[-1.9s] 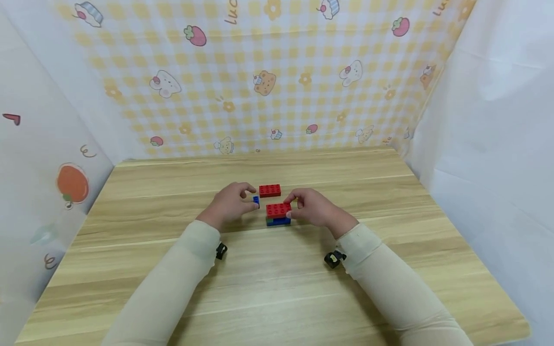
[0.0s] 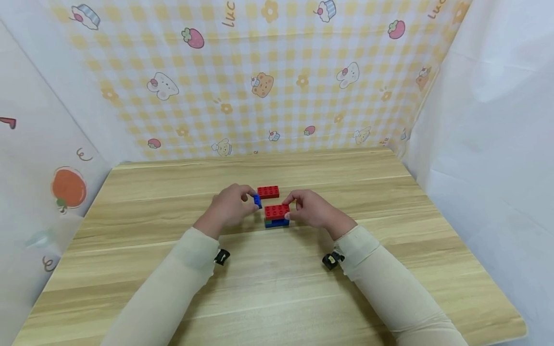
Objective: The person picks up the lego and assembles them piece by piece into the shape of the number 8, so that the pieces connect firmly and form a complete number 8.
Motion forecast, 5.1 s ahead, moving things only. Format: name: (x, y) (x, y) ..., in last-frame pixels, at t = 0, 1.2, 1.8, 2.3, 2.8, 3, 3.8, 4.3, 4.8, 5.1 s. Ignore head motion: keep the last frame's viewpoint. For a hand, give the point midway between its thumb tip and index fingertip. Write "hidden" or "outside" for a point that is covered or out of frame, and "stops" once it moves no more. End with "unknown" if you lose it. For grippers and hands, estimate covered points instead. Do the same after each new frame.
small blue lego brick: (257, 201) (268, 207) stops
left hand: (254, 202) (265, 209) stops
right hand: (281, 213) (281, 212) (281, 212) (281, 212) (281, 212) (281, 212) (282, 200) (288, 190) (290, 195) (290, 196)

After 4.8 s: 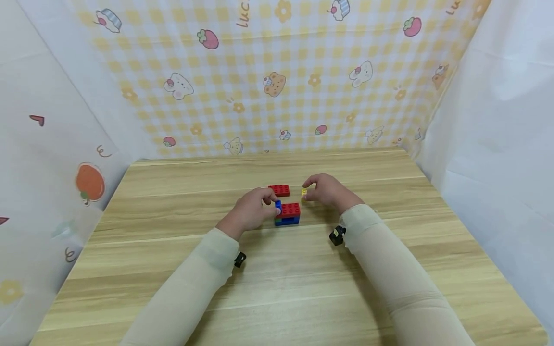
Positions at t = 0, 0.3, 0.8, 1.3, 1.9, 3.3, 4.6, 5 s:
small yellow lego brick: (304, 193) (304, 194) (304, 193) (307, 191) (305, 193) (297, 204) stops
left hand: (276, 208) (276, 208) (276, 209) (276, 208) (275, 209) (276, 208) (276, 209) (273, 197)
right hand: (301, 194) (301, 195) (300, 194) (303, 193) (301, 195) (294, 205) stops

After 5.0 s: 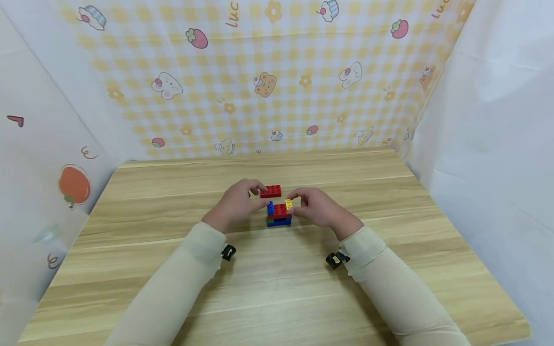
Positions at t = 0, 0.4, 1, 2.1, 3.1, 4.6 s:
left hand: (265, 197) (260, 191) (261, 189) (260, 194) (262, 186) (267, 199)

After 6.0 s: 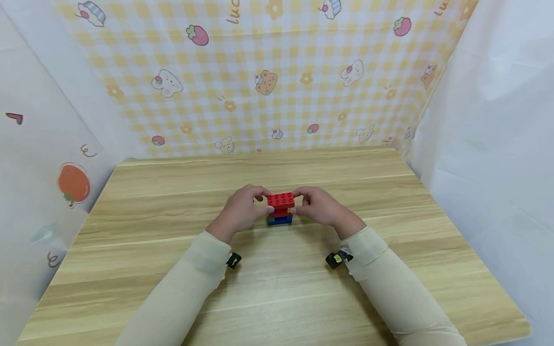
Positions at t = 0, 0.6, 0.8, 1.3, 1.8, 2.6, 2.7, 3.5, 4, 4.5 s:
red, green and blue lego assembly: (280, 217) (280, 217) (280, 217) (280, 217) (280, 217) (280, 217) (279, 218) (276, 223) (275, 229) (275, 224)
left hand: (270, 203) (270, 203) (270, 203) (270, 203) (270, 203) (269, 201) (268, 200) (264, 199) (262, 205) (264, 212)

